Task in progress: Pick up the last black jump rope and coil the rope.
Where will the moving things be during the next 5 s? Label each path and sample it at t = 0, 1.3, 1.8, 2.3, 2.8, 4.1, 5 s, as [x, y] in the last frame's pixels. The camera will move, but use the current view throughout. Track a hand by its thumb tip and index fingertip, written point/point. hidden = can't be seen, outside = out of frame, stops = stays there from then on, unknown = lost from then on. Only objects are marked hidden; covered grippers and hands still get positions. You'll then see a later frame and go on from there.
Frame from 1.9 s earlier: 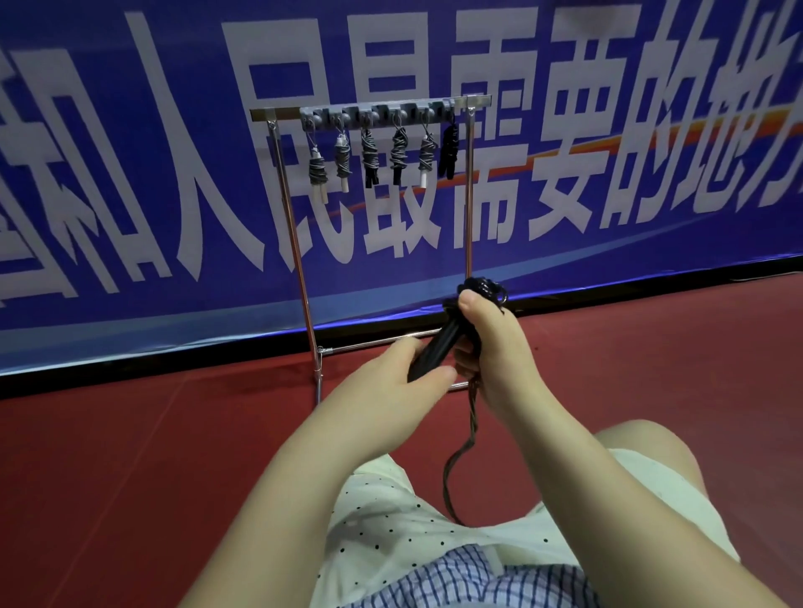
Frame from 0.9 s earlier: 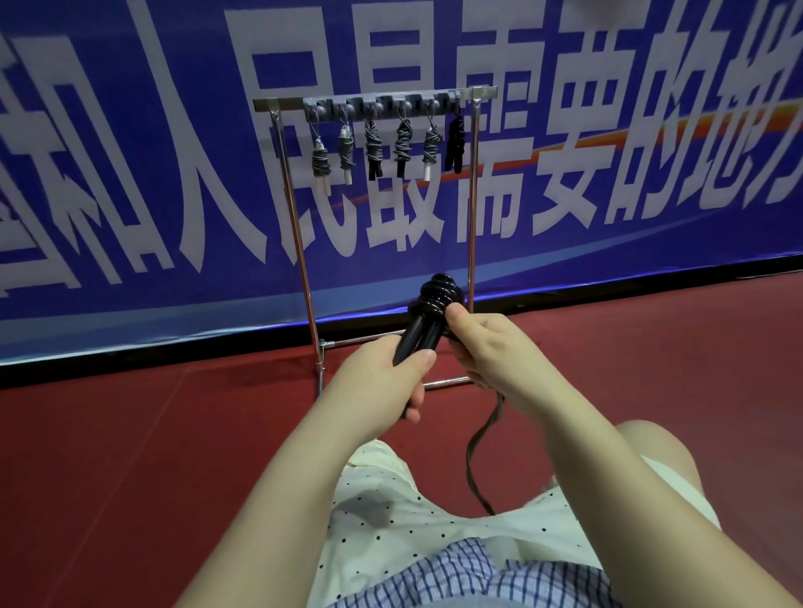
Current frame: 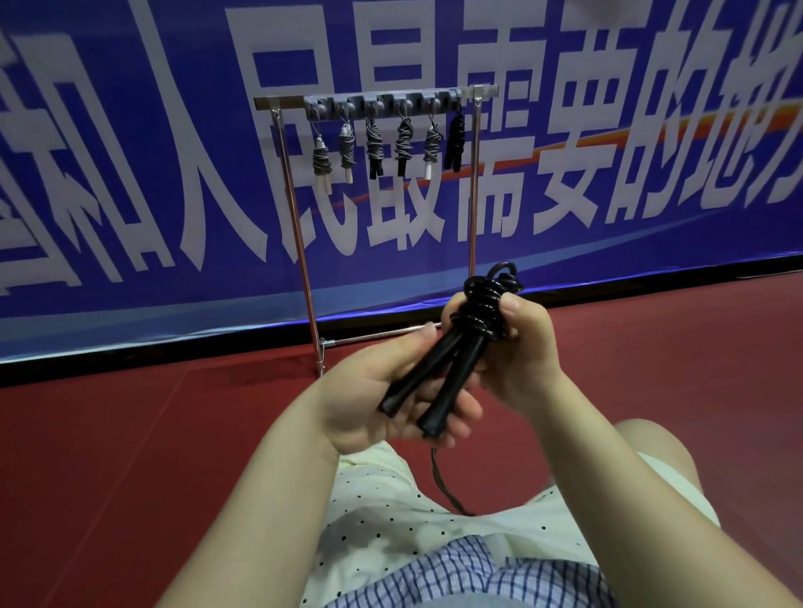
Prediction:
black jump rope: [473, 330] [438, 323] [481, 330] [442, 326] [447, 319] [436, 323] [468, 314]
left hand: [453, 323]/[483, 389] [433, 328]/[409, 358] [470, 318]/[519, 377] [440, 339]/[444, 370] [440, 329]/[419, 339] [442, 340]/[440, 367] [436, 314]/[464, 357]
right hand: [491, 304]/[447, 329] [443, 287]/[429, 345] [509, 294]/[449, 324] [453, 290]/[455, 348] [463, 288]/[438, 340] [456, 293]/[463, 356] [481, 288]/[455, 328]

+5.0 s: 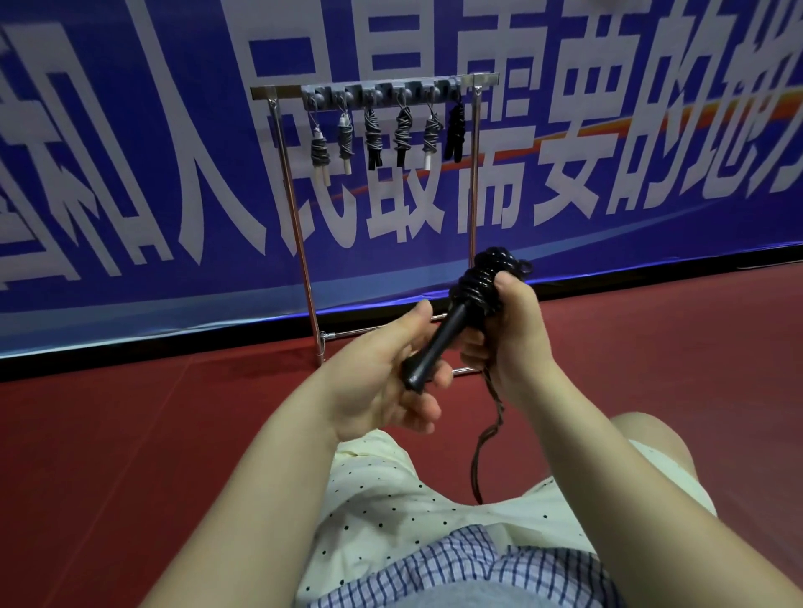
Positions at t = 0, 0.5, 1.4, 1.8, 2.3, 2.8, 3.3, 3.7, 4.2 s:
black jump rope: [468, 303] [449, 302] [460, 306] [432, 311] [447, 316] [476, 311] [421, 308] [437, 319] [474, 311]
left hand: [436, 303]/[464, 347] [446, 322]/[439, 350] [432, 305]/[475, 384] [410, 313]/[426, 376] [438, 333]/[432, 342] [458, 319]/[513, 385] [422, 328]/[427, 360] [436, 327]/[420, 357] [465, 336]/[492, 393]
right hand: [482, 277]/[455, 318] [470, 270]/[434, 327] [467, 281]/[444, 318] [441, 294]/[466, 356] [444, 281]/[440, 340] [489, 295]/[436, 318] [439, 289]/[458, 356] [440, 282]/[434, 354] [484, 301]/[454, 321]

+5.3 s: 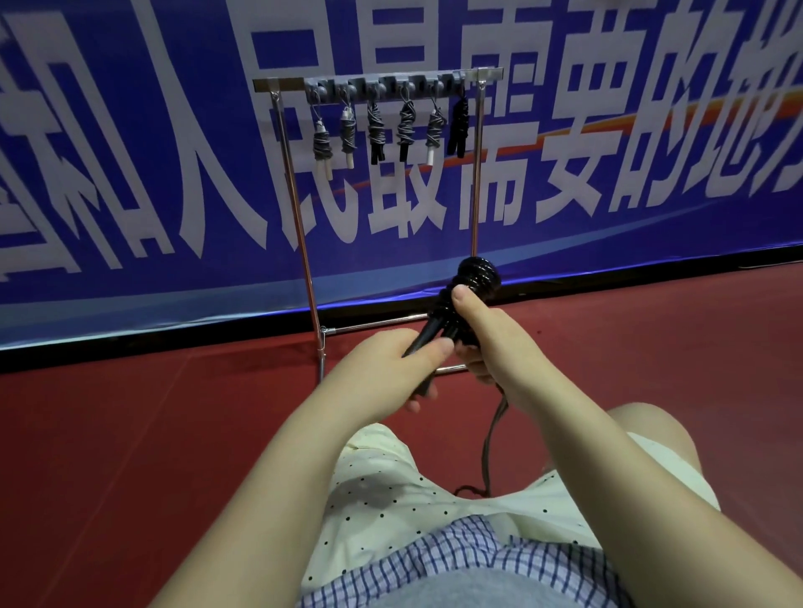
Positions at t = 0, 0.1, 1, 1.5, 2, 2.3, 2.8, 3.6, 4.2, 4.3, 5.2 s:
black jump rope: [449, 313] [458, 309] [447, 324] [462, 306] [433, 303] [433, 302] [468, 287] [451, 299] [454, 303] [454, 310] [436, 323]
left hand: [449, 335]/[441, 367] [438, 311]/[458, 377] [445, 343]/[414, 371] [424, 299]/[475, 364] [423, 308]/[430, 360] [410, 304]/[421, 341] [463, 332]/[455, 337] [440, 343]/[425, 341] [423, 305]/[448, 378] [421, 311]/[447, 381] [421, 325]/[396, 368]
right hand: [446, 284]/[461, 337] [459, 285]/[459, 329] [439, 297]/[432, 349] [468, 278]/[453, 335] [446, 294]/[449, 364] [429, 286]/[431, 353] [475, 274]/[448, 309] [460, 268]/[447, 332] [465, 271]/[439, 336] [467, 275]/[437, 343] [433, 304]/[449, 367]

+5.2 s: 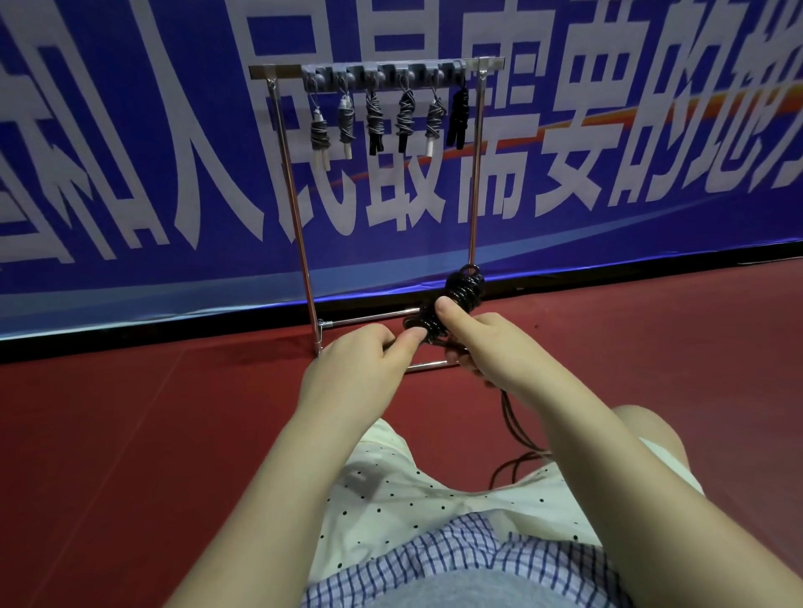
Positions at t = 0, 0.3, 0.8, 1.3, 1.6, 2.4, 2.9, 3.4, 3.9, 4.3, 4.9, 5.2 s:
black jump rope: [435, 316] [431, 299] [426, 301] [429, 300] [436, 308] [432, 307] [450, 305] [434, 299] [427, 302] [458, 304] [428, 311] [421, 313]
left hand: [420, 317]/[395, 361] [427, 323]/[397, 350] [402, 293]/[436, 355] [415, 307]/[410, 356] [428, 314]/[423, 349] [431, 340]/[423, 363] [453, 327]/[471, 372] [437, 304]/[446, 349] [431, 311]/[401, 350] [476, 315]/[445, 350] [440, 323]/[432, 362] [435, 327]/[433, 354]
right hand: [433, 297]/[449, 360] [434, 290]/[442, 332] [439, 285]/[440, 340] [438, 285]/[432, 347] [439, 287]/[427, 345] [454, 277]/[440, 351] [457, 274]/[443, 327] [444, 275]/[437, 338] [454, 269]/[438, 342] [458, 277]/[463, 325] [449, 290]/[457, 350] [440, 286]/[445, 357]

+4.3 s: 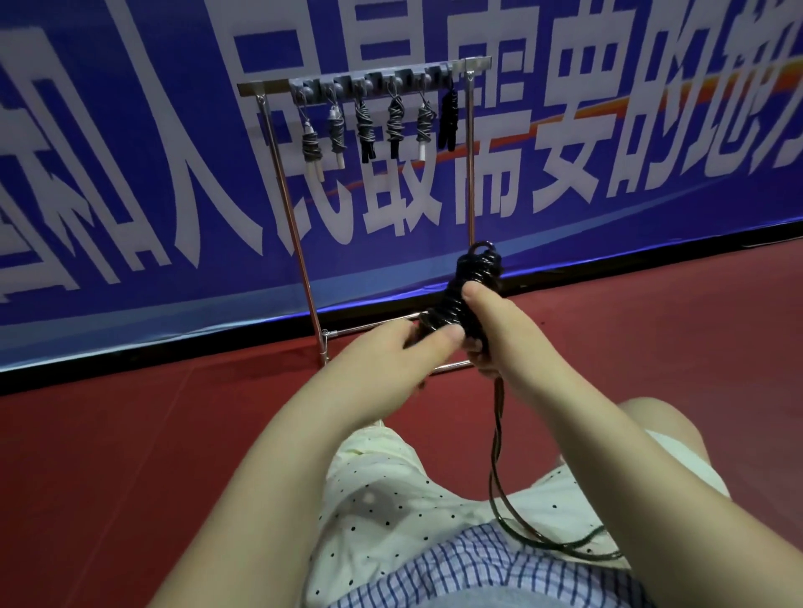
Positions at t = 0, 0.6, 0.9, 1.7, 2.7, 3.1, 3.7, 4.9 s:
black jump rope: [452, 310] [422, 318] [415, 321] [423, 330] [431, 331] [427, 332] [408, 331] [414, 337]
left hand: [470, 321]/[441, 357] [435, 330]/[430, 370] [431, 334]/[431, 362] [423, 325]/[425, 381] [442, 338]/[436, 362] [429, 334]/[433, 355] [427, 339]/[407, 345] [408, 339]/[414, 370]
right hand: [450, 282]/[459, 331] [443, 296]/[454, 356] [433, 292]/[442, 364] [418, 308]/[442, 367] [433, 305]/[440, 352] [426, 307]/[432, 347] [420, 316]/[450, 367] [424, 321]/[455, 387]

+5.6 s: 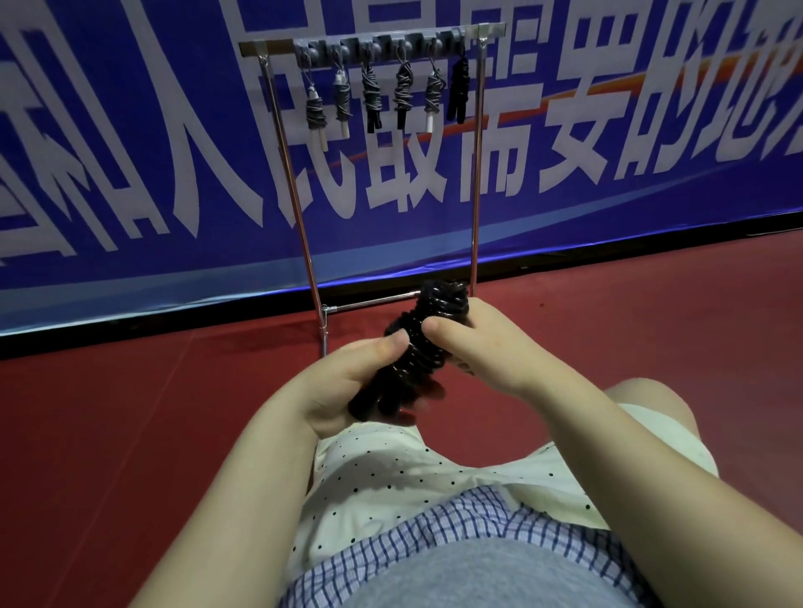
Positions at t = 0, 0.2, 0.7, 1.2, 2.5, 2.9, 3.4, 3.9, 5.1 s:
black jump rope: [414, 347] [411, 347] [415, 317] [404, 309] [407, 303] [423, 311] [408, 319] [420, 327] [436, 353]
left hand: [430, 339]/[449, 366] [392, 298]/[450, 373] [410, 292]/[426, 323] [418, 311]/[407, 300] [460, 307]/[416, 259] [423, 288]/[427, 263] [442, 331]/[427, 281] [449, 355]/[440, 264] [461, 372]/[460, 287]
right hand: [415, 321]/[431, 352] [424, 321]/[435, 340] [427, 295]/[458, 346] [426, 346]/[407, 324] [471, 237]/[448, 259] [475, 240]/[463, 222] [464, 264]/[456, 247] [453, 282]/[449, 273] [451, 312]/[472, 313]

